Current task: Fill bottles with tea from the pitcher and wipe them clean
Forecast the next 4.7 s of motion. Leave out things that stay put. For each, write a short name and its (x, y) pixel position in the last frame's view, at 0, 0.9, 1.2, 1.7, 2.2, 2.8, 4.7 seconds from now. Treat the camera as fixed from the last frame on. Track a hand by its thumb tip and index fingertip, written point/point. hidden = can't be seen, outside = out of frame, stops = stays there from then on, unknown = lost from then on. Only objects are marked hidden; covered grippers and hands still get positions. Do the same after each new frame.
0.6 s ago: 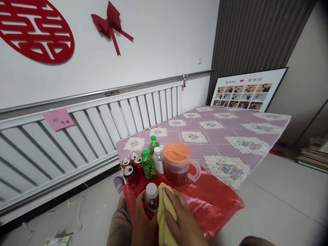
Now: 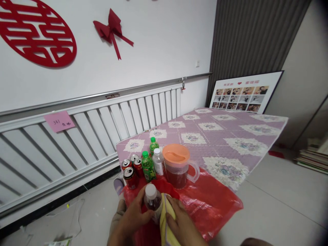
clear tea bottle with white cap: (153, 200) (151, 198) (150, 199) (151, 199) (149, 197) (151, 197) (148, 193)
yellow cloth: (167, 221) (165, 219) (164, 212) (165, 221) (161, 213) (165, 221) (160, 212)
left hand: (152, 211)/(152, 185) (153, 208)/(145, 187) (151, 208)/(147, 187) (149, 207)/(145, 187) (151, 204)/(145, 188) (152, 204)/(144, 187) (151, 191)/(147, 183)
right hand: (169, 214)/(166, 196) (168, 210)/(161, 192) (166, 206)/(161, 187) (166, 209)/(160, 191) (163, 211)/(159, 189) (167, 216)/(163, 196) (162, 211)/(159, 190)

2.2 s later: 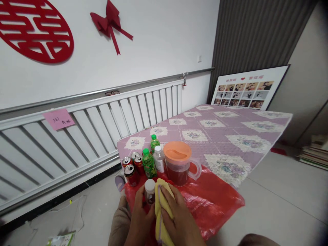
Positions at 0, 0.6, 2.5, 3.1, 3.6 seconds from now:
yellow cloth: (163, 210) (167, 218) (161, 209) (162, 210) (164, 212)
left hand: (153, 202)/(147, 185) (153, 202)/(146, 185) (153, 189)/(148, 181) stops
right hand: (165, 208)/(160, 187) (169, 214)/(165, 194) (164, 208)/(161, 188) (164, 207)/(160, 186) (165, 210)/(161, 190)

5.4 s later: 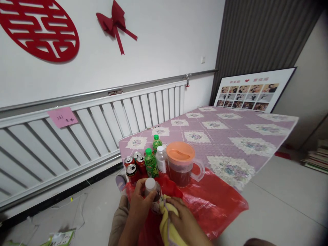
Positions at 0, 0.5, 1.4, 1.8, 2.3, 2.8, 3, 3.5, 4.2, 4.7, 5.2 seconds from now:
clear tea bottle with white cap: (153, 194) (153, 193) (153, 192) (153, 192) (152, 190) (151, 188) (151, 187) (152, 189) (154, 187) (153, 188) (152, 185)
yellow cloth: (168, 221) (165, 209) (166, 215) (165, 211) (163, 213) (162, 207) (161, 202) (162, 212) (163, 211) (162, 210) (162, 201)
right hand: (171, 211)/(163, 198) (165, 200)/(160, 179) (169, 204)/(163, 185) (168, 202)/(163, 184) (166, 201)/(161, 184) (165, 197)/(163, 180) (163, 194)/(162, 177) (165, 201)/(162, 183) (165, 197)/(163, 181) (165, 200)/(162, 182) (164, 194)/(162, 177)

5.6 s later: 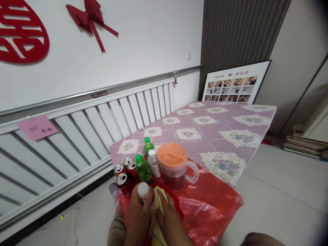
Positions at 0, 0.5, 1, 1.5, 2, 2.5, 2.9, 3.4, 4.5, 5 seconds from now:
yellow cloth: (158, 216) (159, 215) (159, 208) (158, 206) (158, 204) (158, 209) (159, 211) (156, 203) (163, 213) (161, 211)
left hand: (148, 193)/(144, 185) (149, 193)/(145, 185) (148, 194)/(145, 185) (148, 194)/(145, 184) (149, 195)/(145, 184) (145, 200)/(141, 187) (144, 200)/(140, 188) (148, 199)/(147, 188) (147, 202)/(144, 189) (150, 210)/(148, 184)
right hand: (160, 209)/(156, 189) (158, 221)/(158, 198) (160, 207)/(157, 188) (159, 206)/(156, 185) (159, 205)/(156, 184) (159, 207)/(156, 188) (160, 207)/(155, 188) (158, 206)/(153, 185) (163, 207)/(159, 189) (163, 206)/(159, 188)

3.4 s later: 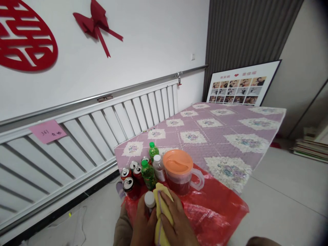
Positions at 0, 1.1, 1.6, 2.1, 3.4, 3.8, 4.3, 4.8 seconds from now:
yellow cloth: (162, 210) (168, 220) (167, 218) (160, 216) (166, 221) (161, 214) (166, 219) (167, 218)
left hand: (155, 206)/(153, 194) (154, 209)/(149, 195) (157, 217)/(153, 190) (155, 206)/(151, 191) (154, 210)/(152, 187) (155, 200)/(153, 189) (154, 201)/(152, 191) (152, 205)/(151, 192)
right hand: (164, 213)/(159, 192) (169, 214)/(164, 195) (168, 213)/(165, 194) (163, 233)/(153, 217) (168, 216)/(167, 198) (161, 221)/(159, 197) (168, 215)/(165, 196) (168, 211)/(164, 193)

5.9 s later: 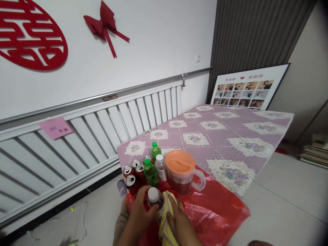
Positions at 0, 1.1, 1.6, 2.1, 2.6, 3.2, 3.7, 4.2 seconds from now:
yellow cloth: (167, 218) (165, 210) (168, 218) (166, 209) (167, 217) (166, 214) (167, 212) (167, 220)
left hand: (155, 205)/(153, 190) (157, 199)/(154, 191) (153, 201)/(154, 191) (155, 204)/(155, 190) (151, 212)/(152, 193) (155, 212)/(154, 191) (155, 211)/(153, 190) (156, 210)/(152, 191)
right hand: (170, 212)/(168, 195) (167, 209)/(165, 189) (170, 212)/(168, 193) (168, 205)/(166, 186) (169, 209)/(166, 191) (169, 206)/(164, 189) (167, 207)/(162, 190) (168, 212)/(163, 196)

